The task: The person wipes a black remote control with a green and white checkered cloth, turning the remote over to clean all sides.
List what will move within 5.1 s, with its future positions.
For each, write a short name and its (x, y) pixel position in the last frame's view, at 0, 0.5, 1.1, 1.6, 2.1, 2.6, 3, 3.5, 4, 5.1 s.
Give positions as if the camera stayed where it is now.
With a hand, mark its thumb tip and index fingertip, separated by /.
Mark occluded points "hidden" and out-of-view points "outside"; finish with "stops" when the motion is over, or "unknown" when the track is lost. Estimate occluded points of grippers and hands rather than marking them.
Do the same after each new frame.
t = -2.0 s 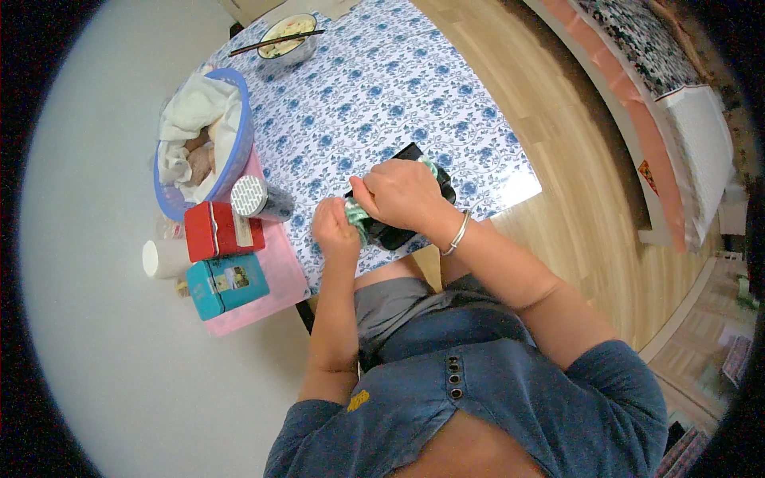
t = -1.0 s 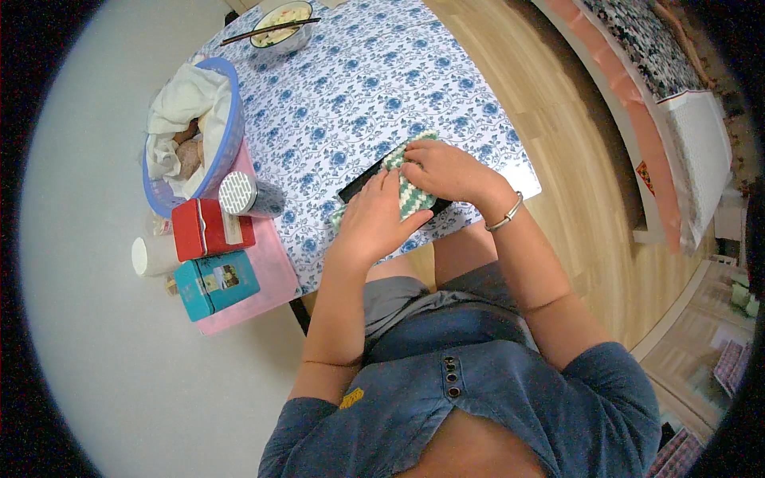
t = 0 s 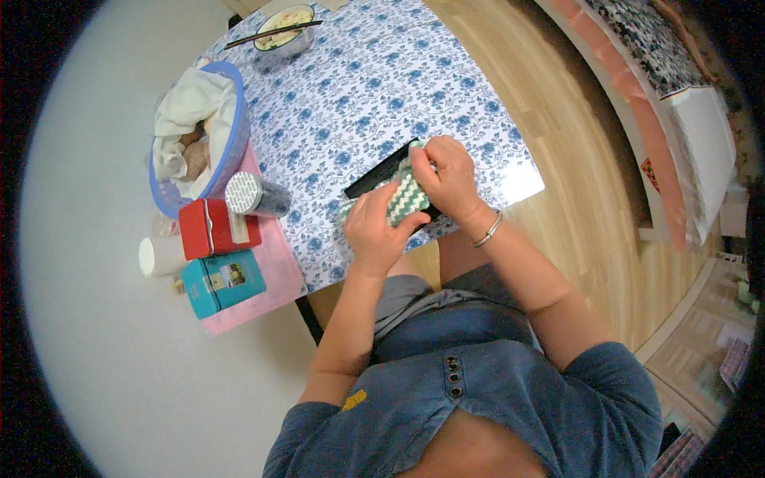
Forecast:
green and white patterned cloth: (404, 195) (404, 193) (403, 213) (408, 189) (432, 174) (433, 165) (432, 153) (437, 184) (421, 178) (408, 158)
black remote control: (396, 191) (399, 193) (402, 195) (402, 188) (418, 186) (415, 177) (409, 174) (407, 176) (408, 178) (396, 170)
left hand: (424, 206)/(396, 185) (410, 225)/(398, 212) (412, 230)/(387, 208) (409, 203)/(399, 194) (433, 200)/(427, 176) (425, 170)/(417, 143) (416, 159)/(426, 143) (432, 187)/(428, 165) (403, 181)/(400, 171) (408, 189)/(406, 170)
right hand: (410, 159)/(419, 168) (423, 199)/(431, 194) (420, 228)/(412, 193) (406, 187)/(413, 169) (430, 163)/(446, 130) (436, 196)/(446, 166) (425, 180)/(440, 156) (434, 217)/(439, 198) (446, 170)/(446, 168) (422, 177)/(419, 149)

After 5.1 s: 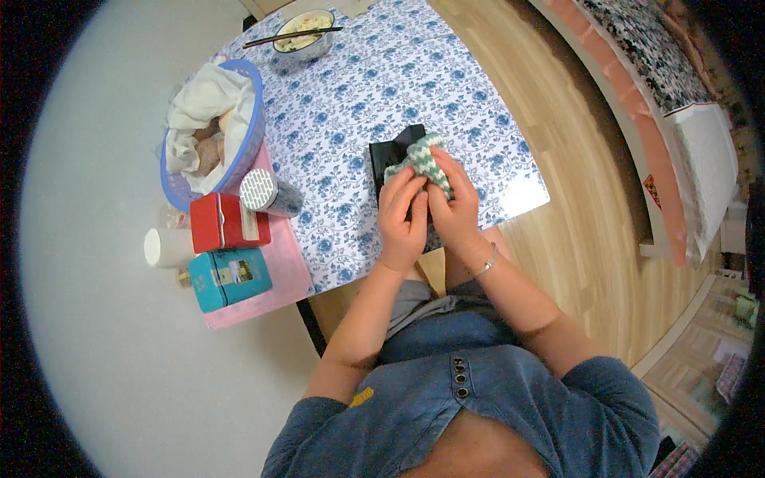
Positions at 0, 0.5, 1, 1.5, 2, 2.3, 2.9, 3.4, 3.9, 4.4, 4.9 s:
green and white patterned cloth: (422, 165) (418, 161) (418, 171) (415, 172) (384, 138) (379, 138) (409, 182) (393, 165) (415, 175) (405, 170) (397, 184)
black remote control: (410, 176) (412, 171) (406, 176) (406, 170) (406, 183) (405, 184) (404, 179) (395, 177) (395, 173) (396, 176) (388, 184)
left hand: (421, 195)/(420, 177) (416, 186)/(409, 161) (408, 198)/(403, 178) (418, 203)/(407, 183) (410, 176)/(392, 151) (405, 177)/(390, 155) (432, 225)/(424, 214) (438, 211)/(403, 189) (432, 219)/(416, 201) (441, 198)/(414, 183) (394, 213)/(385, 196)
right hand: (434, 184)/(434, 156) (418, 178)/(435, 148) (427, 199)/(428, 161) (419, 196)/(429, 161) (383, 153)/(388, 119) (380, 144)/(382, 126) (404, 155)/(406, 127) (393, 165)/(405, 123) (423, 159)/(423, 150) (370, 144)/(373, 132) (408, 156)/(418, 147)

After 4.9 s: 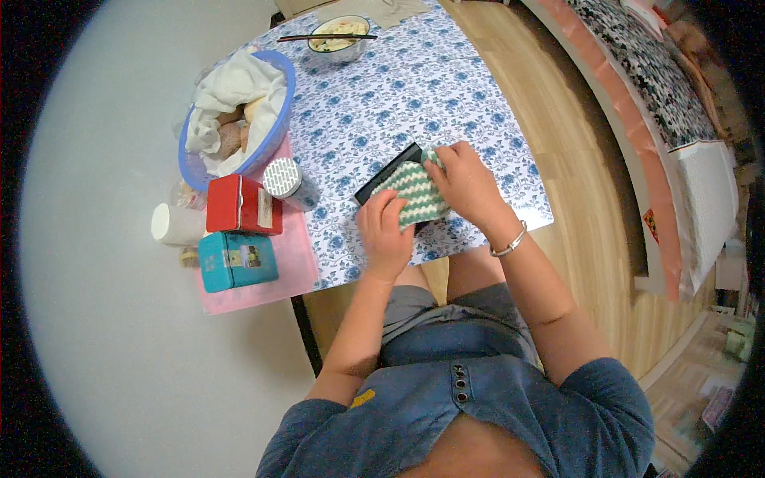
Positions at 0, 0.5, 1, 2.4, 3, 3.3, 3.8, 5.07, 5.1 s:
green and white patterned cloth: (414, 191) (393, 198) (401, 203) (414, 213) (387, 221) (379, 222) (397, 188) (405, 214) (404, 213)
black remote control: (405, 190) (393, 194) (394, 196) (411, 199) (414, 200) (412, 200) (409, 211) (410, 204) (409, 203)
left hand: (407, 219)/(402, 200) (393, 240)/(372, 215) (404, 216)/(387, 194) (401, 210)/(398, 204) (386, 216)/(380, 207) (377, 221)/(365, 212) (372, 189)/(378, 186) (412, 229)/(402, 214) (416, 231)/(404, 213)
right hand: (428, 166)/(437, 158) (421, 182)/(424, 162) (418, 212)/(404, 184) (426, 173)/(434, 187) (384, 211)/(400, 211) (378, 235)/(387, 219) (410, 190)/(416, 177) (413, 194)/(427, 202) (418, 193)/(430, 197)

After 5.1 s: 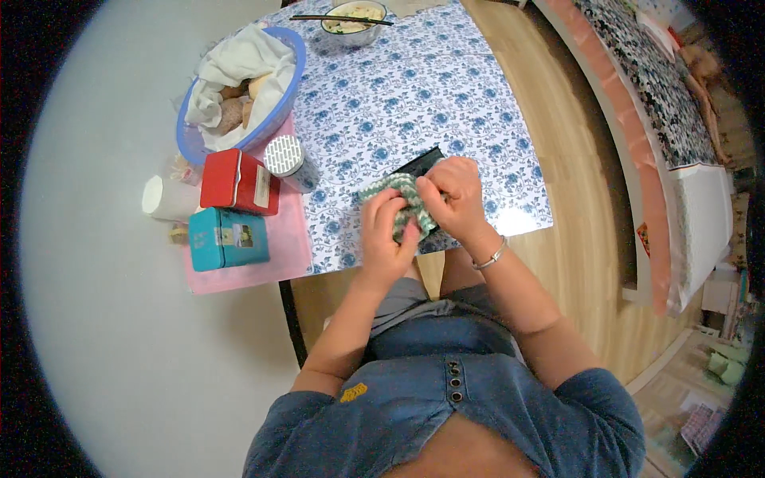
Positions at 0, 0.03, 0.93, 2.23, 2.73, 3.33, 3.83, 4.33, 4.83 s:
green and white patterned cloth: (408, 203) (406, 202) (404, 200) (434, 192) (435, 178) (434, 195) (434, 153) (417, 151) (413, 152)
left hand: (414, 219)/(405, 202) (417, 221)/(407, 202) (420, 228)/(405, 194) (434, 232)/(431, 182) (438, 209)/(427, 172) (432, 205)/(418, 198) (434, 182)/(426, 152) (429, 170)/(421, 150) (409, 168)/(416, 165)
right hand: (419, 183)/(431, 192) (423, 183)/(434, 188) (417, 187)/(428, 188) (449, 195)/(468, 171) (435, 197)/(454, 177) (441, 199)/(451, 202) (435, 169)/(455, 140) (429, 155)/(431, 138) (425, 151)/(416, 139)

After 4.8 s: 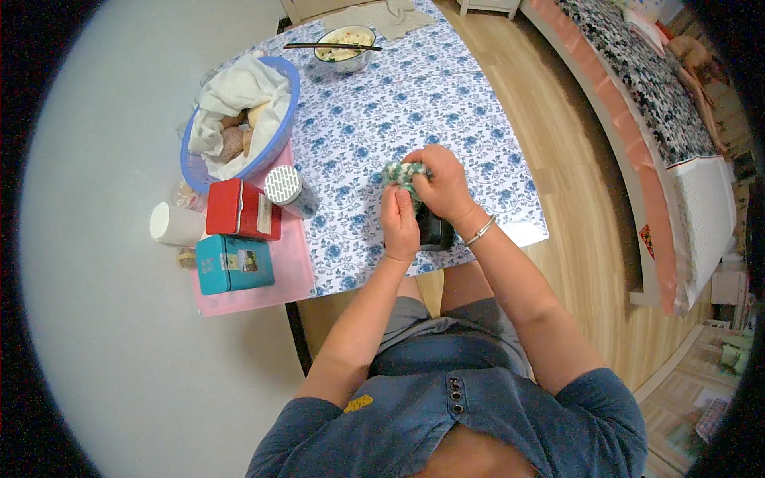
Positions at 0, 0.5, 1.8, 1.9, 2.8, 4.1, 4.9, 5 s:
green and white patterned cloth: (405, 177) (416, 206) (423, 223) (423, 222) (424, 219) (410, 215) stops
black remote control: (418, 213) (416, 201) (415, 199) stops
left hand: (403, 192)/(410, 188) (424, 243)/(414, 217) (420, 246)/(409, 234) (419, 245)/(409, 233) (419, 245)/(409, 230) (399, 243)/(390, 228) (407, 241)/(396, 229) (408, 241)/(397, 229)
right hand: (416, 175)/(408, 164) (424, 232)/(440, 202) (423, 243)/(443, 207) (423, 243)/(444, 207) (422, 239)/(444, 206) (409, 240)/(433, 204) stops

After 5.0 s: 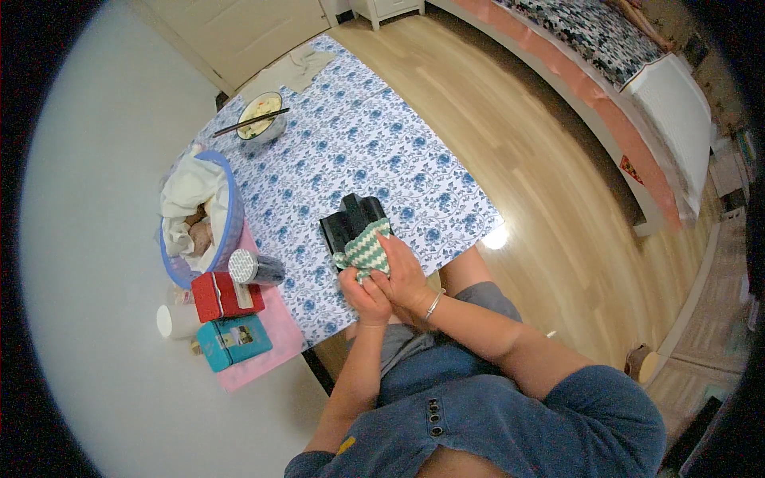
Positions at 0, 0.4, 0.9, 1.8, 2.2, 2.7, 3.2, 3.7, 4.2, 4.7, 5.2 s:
green and white patterned cloth: (366, 250) (368, 251) (369, 250) (355, 228) (332, 223) (344, 221) (342, 224) (330, 230) (325, 237) (332, 249) (352, 249)
black remote control: (357, 234) (359, 234) (359, 234) (357, 249) (351, 250) (352, 254) (348, 259) (350, 260) (349, 262) (344, 267) (344, 258)
left hand: (369, 275)/(357, 267) (372, 276)/(360, 268) (372, 275)/(361, 267) (353, 252)/(339, 237) (338, 206)/(343, 194) (356, 198)/(356, 198) (329, 195)/(340, 200) (339, 225)/(330, 207) (337, 243)/(318, 232) (347, 274)/(332, 260) (365, 279)/(356, 263)
right hand: (370, 273)/(379, 233) (372, 274)/(382, 235) (372, 272)/(384, 233) (371, 250)/(371, 220) (356, 254)/(359, 210) (355, 254)/(359, 223) (349, 254)/(354, 218) (353, 254)/(354, 222) (351, 259)/(351, 223) (343, 257)/(342, 222) (357, 245)/(346, 235)

